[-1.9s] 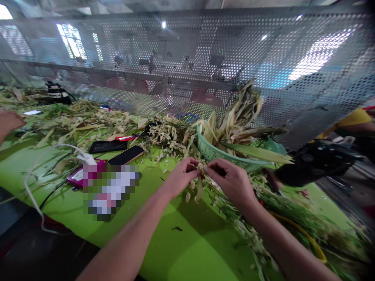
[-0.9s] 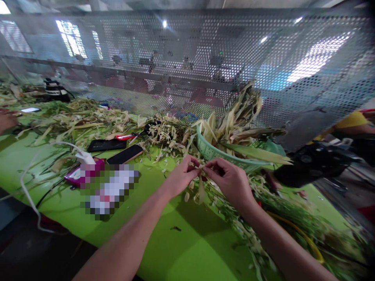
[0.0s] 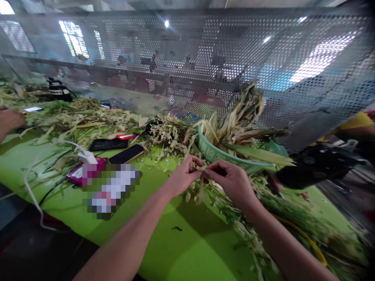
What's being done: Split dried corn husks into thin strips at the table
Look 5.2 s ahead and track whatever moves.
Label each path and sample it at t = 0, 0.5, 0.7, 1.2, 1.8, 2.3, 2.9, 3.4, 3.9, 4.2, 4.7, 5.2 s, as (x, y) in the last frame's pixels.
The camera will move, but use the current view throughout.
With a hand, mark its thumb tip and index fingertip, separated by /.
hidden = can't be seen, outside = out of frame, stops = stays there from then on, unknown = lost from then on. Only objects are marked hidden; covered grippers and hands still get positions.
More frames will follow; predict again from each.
dried corn husk strips on a thin stem: (202, 171) (203, 170) (203, 170) (203, 172) (202, 166) (201, 169) (203, 164) (204, 166) (209, 169) (211, 171) (201, 163) (197, 161)
right hand: (206, 170)/(207, 173) (205, 169)/(208, 169) (206, 168)/(206, 166) (206, 168)/(207, 168) (210, 169)/(211, 168) (210, 173)/(208, 172) (211, 165)/(212, 162) (213, 165)/(212, 166) (211, 165)/(210, 170) (213, 164)/(214, 166) (209, 166)/(210, 170) (207, 170)/(211, 175)

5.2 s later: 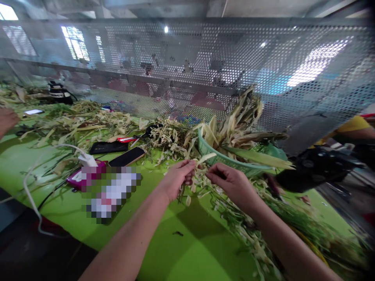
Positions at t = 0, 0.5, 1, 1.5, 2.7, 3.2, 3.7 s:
dried corn husk strips on a thin stem: (197, 165) (206, 170) (208, 171) (206, 172) (205, 169) (204, 171) (202, 169)
left hand: (197, 161)/(196, 169) (205, 169)/(205, 175) (212, 175)/(210, 175) (213, 183)/(210, 185) (201, 174)/(206, 173) (197, 177)/(206, 175) (208, 173)/(202, 180)
right hand: (208, 173)/(211, 178) (211, 166)/(207, 168) (213, 166)/(215, 171) (208, 172)/(207, 174) (209, 169)/(208, 173) (209, 168)/(207, 170) (207, 170)/(206, 169)

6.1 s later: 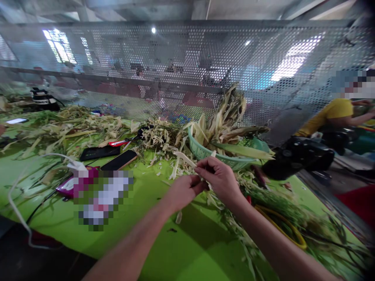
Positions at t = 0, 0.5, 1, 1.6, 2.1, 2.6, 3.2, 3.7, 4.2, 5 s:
dried corn husk strips on a thin stem: (197, 169) (190, 164) (192, 165) (191, 168) (192, 168) (194, 168) (192, 167) (193, 168) (195, 168) (197, 166)
left hand: (209, 183)/(208, 188) (191, 164)/(191, 173) (192, 171)/(192, 177) (188, 169)/(194, 167) (188, 170)/(188, 168) (192, 164)/(190, 171) (187, 161)/(185, 168) (188, 162)/(188, 168) (191, 164)/(189, 170) (196, 170)/(195, 168)
right hand: (196, 167)/(197, 169) (195, 167)/(196, 165) (196, 168)/(195, 167) (196, 169)/(194, 169) (198, 169)/(195, 168) (198, 164)/(198, 167) (201, 161)/(203, 164) (200, 162)/(197, 170) (202, 162)/(202, 162) (205, 160)/(206, 161)

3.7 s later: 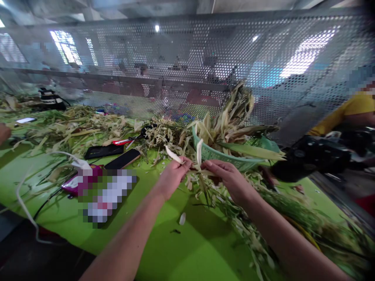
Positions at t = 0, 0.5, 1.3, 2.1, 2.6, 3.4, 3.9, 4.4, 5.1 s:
left hand: (193, 162)/(192, 168) (195, 164)/(193, 170) (201, 170)/(200, 168) (200, 170)/(201, 168) (199, 171)/(201, 170) (201, 170)/(199, 171) (199, 169)/(199, 169) (199, 171)/(201, 170) (198, 169)/(196, 170)
right hand: (205, 162)/(202, 170) (207, 162)/(207, 162) (211, 160)/(211, 161) (202, 166)/(201, 165) (206, 162)/(203, 165) (207, 161)/(205, 162) (200, 170)/(202, 170) (204, 167)/(206, 169) (199, 171)/(202, 168)

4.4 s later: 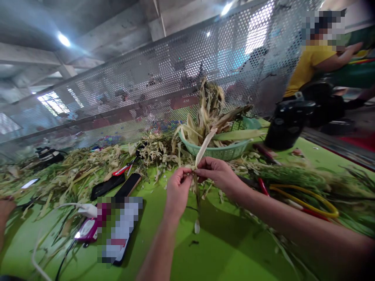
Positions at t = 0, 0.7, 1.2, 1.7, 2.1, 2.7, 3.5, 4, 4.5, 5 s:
dried corn husk strips on a thin stem: (195, 169) (192, 170) (193, 170) (192, 170) (191, 169) (190, 171) (179, 168) (174, 165) (178, 167) (182, 172)
left hand: (193, 175)/(195, 173) (192, 173)/(191, 174) (193, 172)/(190, 173) (191, 172)/(190, 174) (190, 170)/(187, 171) (189, 171)/(186, 171) (178, 166)/(183, 165) (172, 164)/(175, 161) (179, 166)/(182, 163) (188, 171)/(187, 169)
right hand: (194, 170)/(199, 170) (192, 175)/(195, 172) (192, 176)/(194, 172) (192, 174)/(193, 172) (194, 170)/(193, 169) (194, 171)/(194, 164) (196, 164)/(192, 165) (200, 179)/(194, 177) (191, 192)/(178, 192) (192, 180)/(190, 181)

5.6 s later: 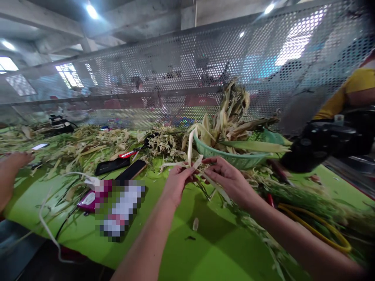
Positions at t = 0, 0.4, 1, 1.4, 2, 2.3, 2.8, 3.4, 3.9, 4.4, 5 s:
dried corn husk strips on a thin stem: (193, 169) (194, 171) (200, 172) (197, 169) (201, 171) (198, 179) (200, 179) (204, 178) (198, 183) (201, 178) (202, 178)
left hand: (196, 168)/(194, 166) (201, 172)/(198, 172) (210, 178)/(209, 177) (200, 169)/(202, 171) (204, 175)/(205, 179) unknown
right hand: (205, 169)/(204, 163) (204, 176)/(199, 172) (207, 172)/(209, 173) (207, 168)/(206, 169) (208, 170)/(206, 169) (203, 179)/(199, 181) (202, 178)/(204, 177) (210, 168)/(214, 168) (203, 181)/(203, 181) (207, 177)/(210, 179) (206, 177)/(207, 179)

